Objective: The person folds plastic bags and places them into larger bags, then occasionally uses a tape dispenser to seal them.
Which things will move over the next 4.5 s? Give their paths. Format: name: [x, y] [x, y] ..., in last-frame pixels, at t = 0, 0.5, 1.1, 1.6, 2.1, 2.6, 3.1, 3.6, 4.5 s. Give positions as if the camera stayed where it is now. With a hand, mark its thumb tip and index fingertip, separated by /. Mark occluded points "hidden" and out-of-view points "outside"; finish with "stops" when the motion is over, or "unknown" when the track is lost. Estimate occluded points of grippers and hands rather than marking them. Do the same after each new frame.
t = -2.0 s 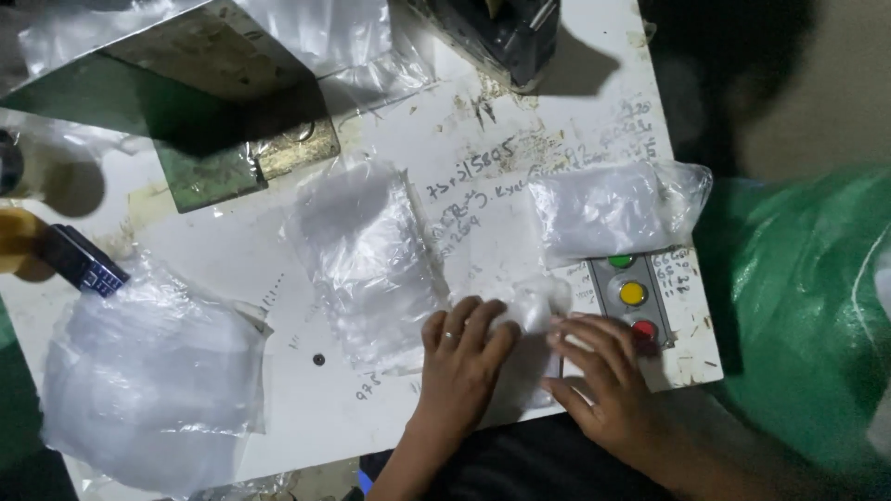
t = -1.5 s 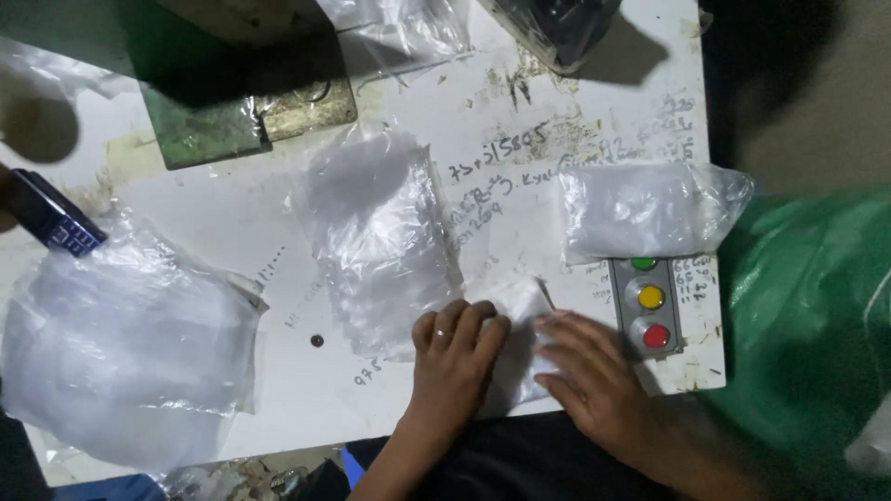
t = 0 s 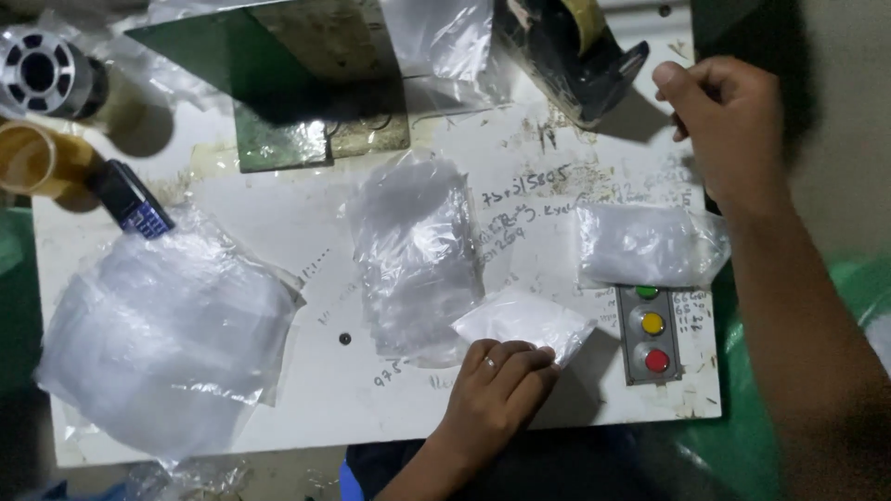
small packet of folded plastic bags: [526, 331] [529, 328] [531, 329] [536, 335] [537, 334] [536, 326] [592, 398] hidden hidden
stack of clear plastic bags: [414, 257] [414, 257] [414, 257] [414, 257] [414, 257] [414, 257] [414, 257] [433, 276] [504, 458]
left hand: [556, 366]/[552, 373] [557, 363]/[552, 371] [560, 366]/[554, 374] [565, 375]/[560, 384] [564, 375]/[559, 382] [567, 366]/[564, 376] [560, 360]/[552, 359] [418, 261]/[390, 253] outside
right hand: [662, 72]/[663, 95] [599, 26]/outside [645, 98]/[642, 84] [632, 25]/[626, 32] [645, 95]/[633, 108] [615, 331]/[609, 349] [606, 369]/[593, 353] [670, 374]/[712, 335] [501, 430]/[471, 407]

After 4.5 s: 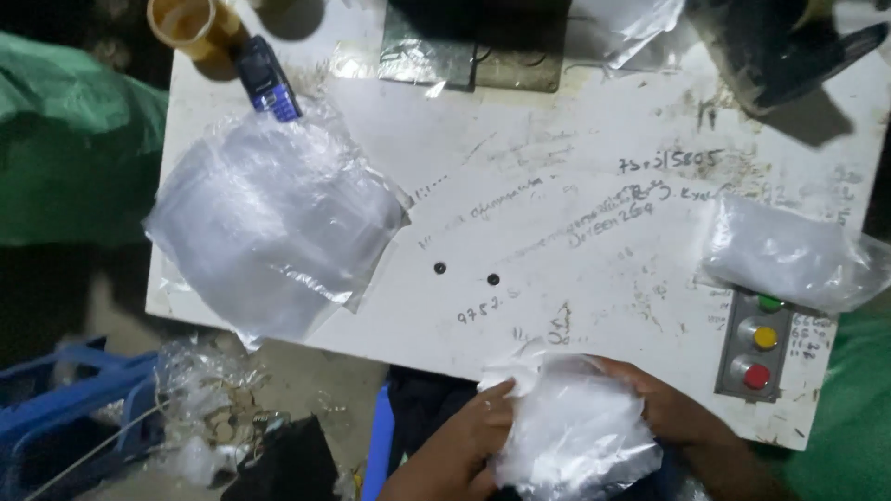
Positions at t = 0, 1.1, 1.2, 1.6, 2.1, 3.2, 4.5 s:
stack of clear plastic bags: [574, 424] [564, 387] [563, 343] [549, 328] [584, 317] hidden [572, 251]
single clear plastic bag: hidden hidden hidden hidden [327, 208] [510, 299] [570, 248]
left hand: [520, 467]/[531, 452] [536, 388]/[510, 340] [522, 347]/[483, 312] [460, 316]/[458, 313] [366, 268]/[346, 262] [536, 289]/[536, 304] [559, 273]/[557, 239]
right hand: [585, 396]/[543, 370] [584, 400]/[572, 379] [591, 346]/[591, 334] [533, 342]/[529, 318] [564, 335]/[585, 297] [560, 366]/[533, 314] [576, 274]/[584, 252]

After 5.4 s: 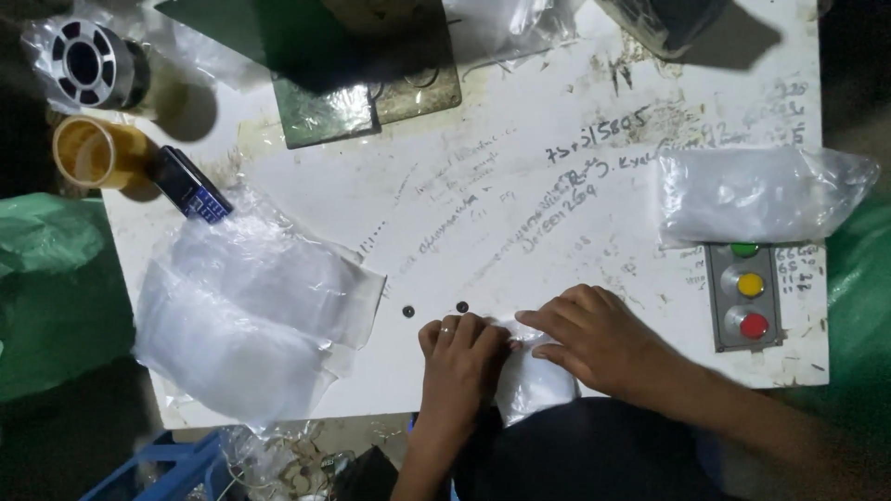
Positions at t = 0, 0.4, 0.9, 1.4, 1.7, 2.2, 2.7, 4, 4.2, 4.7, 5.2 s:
stack of clear plastic bags: [529, 373] [530, 382] [471, 324] [533, 301] [633, 356] hidden hidden hidden hidden hidden hidden
clear pouch filled with plastic bags: [759, 196] [759, 196] [759, 196] [759, 196] [759, 196] [759, 196] [670, 200] [657, 199] stops
stack of clear plastic bags: hidden hidden outside outside outside outside outside [652, 114] [682, 160] [577, 449] [576, 347]
stack of clear plastic bags: hidden hidden outside outside outside outside outside [326, 200] [470, 294] [465, 241] [465, 241]
single clear plastic bag: [529, 370] [530, 379] [471, 320] [533, 298] [634, 353] hidden hidden hidden hidden hidden hidden
left hand: [510, 340]/[502, 331] [507, 347]/[497, 341] [461, 339]/[463, 351] [566, 324]/[564, 332] [605, 324]/[592, 321] [625, 327]/[622, 323] [461, 298]/[467, 293] [297, 200]/[287, 170] [430, 260]/[450, 196] [547, 476]/[547, 467] [526, 419]/[488, 370]
right hand: [537, 348]/[527, 325] [544, 313]/[537, 297] outside [608, 268]/[603, 287] [618, 317]/[628, 306] outside [716, 202]/[734, 173] [674, 134]/[728, 99] [705, 185]/[731, 120] [617, 469]/[624, 446] [582, 384]/[585, 337]

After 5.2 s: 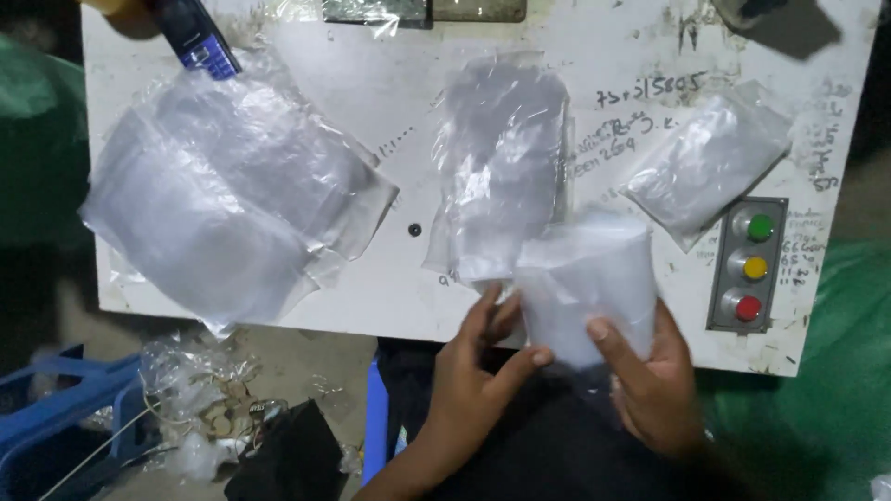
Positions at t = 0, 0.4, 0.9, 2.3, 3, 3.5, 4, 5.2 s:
stack of clear plastic bags: [588, 295] [558, 309] [624, 282] [552, 293] [595, 264] [630, 260] [621, 270] [581, 301]
single clear plastic bag: hidden hidden [291, 154] [498, 260] [600, 259] [629, 259] [625, 266] [582, 298]
left hand: [538, 345]/[502, 297] [515, 392]/[506, 339] [358, 213]/[339, 212] [498, 271]/[498, 274] unknown
right hand: [592, 327]/[597, 288] [568, 322]/[560, 289] [612, 285]/[615, 252] [557, 305]/[558, 269] [595, 290]/[604, 258] [655, 280]/[636, 261] [642, 271]/[645, 236] [601, 297]/[597, 273]

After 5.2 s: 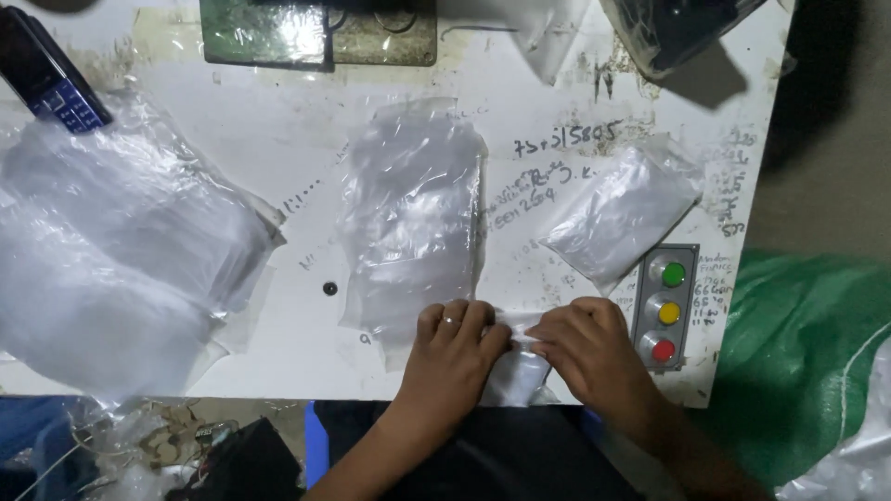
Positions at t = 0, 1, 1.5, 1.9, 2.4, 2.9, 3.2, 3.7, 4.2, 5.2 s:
stack of clear plastic bags: [515, 359] [517, 307] [526, 355] [530, 357] [536, 351] [544, 333] [556, 328] [607, 398] hidden hidden
stack of clear plastic bags: [414, 223] [414, 223] [414, 223] [414, 223] [414, 223] [414, 223] [414, 223] [414, 223] [412, 240] [475, 397]
single clear plastic bag: [515, 356] [517, 304] [526, 353] [530, 354] [536, 351] [544, 333] [556, 328] [607, 398] hidden hidden
left hand: [504, 339]/[497, 333] [498, 301]/[491, 274] [510, 323]/[514, 312] [509, 314]/[503, 314] [523, 373]/[514, 376] [560, 361]/[546, 369] [576, 363]/[566, 379] [573, 357]/[563, 351] [402, 265]/[356, 236] [429, 421]/[452, 391]
right hand: [535, 351]/[532, 326] [508, 406]/[512, 343] [542, 342]/[556, 292] [541, 329]/[545, 303] [730, 94]/[748, 83] [738, 54]/[743, 73] [645, 292]/[640, 326] [622, 372]/[617, 349] [623, 332]/[639, 301] [514, 380]/[500, 350]

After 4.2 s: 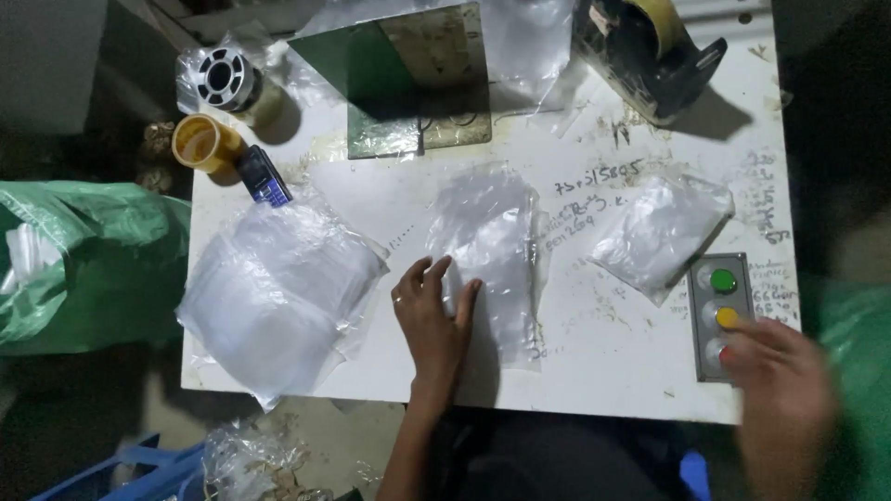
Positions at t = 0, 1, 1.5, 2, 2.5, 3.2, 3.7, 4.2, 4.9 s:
stack of clear plastic bags: [484, 264] [553, 406] [556, 403] [519, 354] [563, 318] [503, 361] [507, 342] [510, 323] [551, 280]
single clear plastic bag: hidden hidden hidden hidden [249, 319] [448, 342] [484, 316] [528, 316] [553, 270]
left hand: [476, 278]/[442, 256] [500, 397]/[522, 389] [503, 393]/[475, 358] [456, 367]/[456, 340] [277, 345]/[285, 349] [455, 335]/[451, 345] [515, 314]/[513, 328] [590, 351]/[579, 341] [536, 300]/[534, 273]
right hand: [674, 328]/[686, 301] [578, 381]/[565, 360] [556, 386]/[545, 364] [496, 372]/[492, 351] [514, 336]/[522, 319] [491, 371]/[491, 345] [534, 369]/[511, 339] [557, 361]/[549, 353] [559, 295]/[563, 280]

